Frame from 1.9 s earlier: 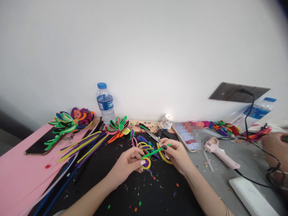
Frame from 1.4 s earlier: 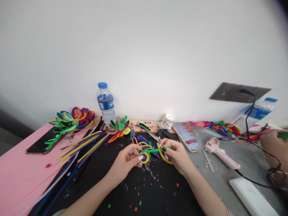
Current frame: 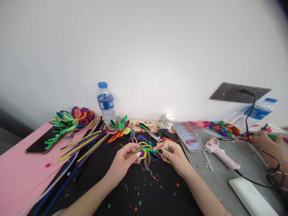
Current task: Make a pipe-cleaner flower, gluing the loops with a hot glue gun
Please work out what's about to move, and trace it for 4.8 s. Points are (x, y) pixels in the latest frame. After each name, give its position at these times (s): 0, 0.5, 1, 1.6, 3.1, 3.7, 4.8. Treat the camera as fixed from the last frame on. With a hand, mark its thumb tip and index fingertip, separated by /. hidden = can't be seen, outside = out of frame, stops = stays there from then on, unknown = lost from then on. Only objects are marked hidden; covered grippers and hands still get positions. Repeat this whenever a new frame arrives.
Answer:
left hand: (140, 152)/(141, 149) (140, 151)/(140, 148) (139, 150)/(138, 146) (138, 149)/(137, 145) (139, 150)/(139, 144) (139, 151)/(139, 145) (143, 159)/(140, 147)
right hand: (160, 150)/(163, 152) (158, 153)/(160, 154) (155, 154)/(156, 156) (153, 154)/(154, 156) (152, 156)/(153, 158) (152, 156)/(153, 158) (153, 157)/(156, 159)

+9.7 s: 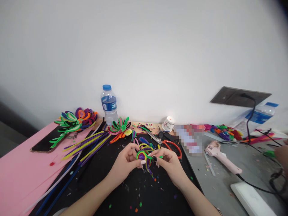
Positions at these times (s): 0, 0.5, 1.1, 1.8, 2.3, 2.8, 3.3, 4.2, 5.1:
purple, yellow and green pipe-cleaner coil: (142, 156) (142, 156) (142, 156) (142, 156) (142, 156) (142, 157) (142, 159) (143, 163) (146, 172)
left hand: (144, 161)/(139, 151) (145, 160)/(140, 151) (145, 160)/(139, 151) (144, 159)/(139, 151) (144, 160)/(139, 151) (145, 161)/(141, 152) (146, 164)/(142, 154) (148, 170)/(145, 160) (152, 183)/(150, 170)

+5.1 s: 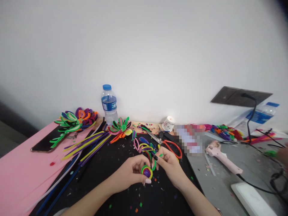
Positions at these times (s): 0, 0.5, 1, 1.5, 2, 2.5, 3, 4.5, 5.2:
purple, yellow and green pipe-cleaner coil: (147, 172) (147, 176) (147, 178) (148, 178) (148, 171) (143, 159) (141, 156) (143, 159) (142, 158)
pink hot glue gun: (221, 156) (221, 156) (221, 156) (221, 156) (221, 156) (221, 156) hidden (169, 156) (169, 155)
left hand: (152, 183)/(150, 170) (152, 188)/(151, 172) (152, 190)/(151, 175) (152, 192)/(152, 175) (150, 168)/(151, 166) (144, 156)/(143, 153) (142, 153)/(141, 150) (143, 155)/(142, 153) (143, 155)/(141, 153)
right hand: (154, 157)/(159, 160) (153, 158)/(157, 162) (153, 159)/(156, 163) (152, 158)/(156, 162) (156, 155)/(159, 157) (187, 141)/(187, 134) unknown

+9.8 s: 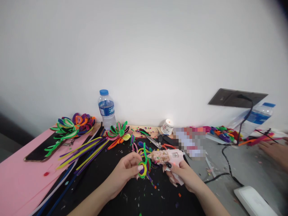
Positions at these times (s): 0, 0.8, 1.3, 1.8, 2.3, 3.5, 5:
purple, yellow and green pipe-cleaner coil: (142, 170) (143, 172) (143, 173) (141, 166) (141, 167) (139, 162) (140, 163)
left hand: (144, 166)/(141, 163) (145, 168)/(142, 165) (145, 169)/(143, 166) (142, 162)/(139, 161) (142, 163)/(140, 160) (140, 159)/(139, 156) (140, 160)/(139, 157)
right hand: (167, 163)/(167, 169) (167, 162)/(166, 168) (167, 161)/(166, 167) (168, 164)/(167, 170) (166, 167)/(165, 171) stops

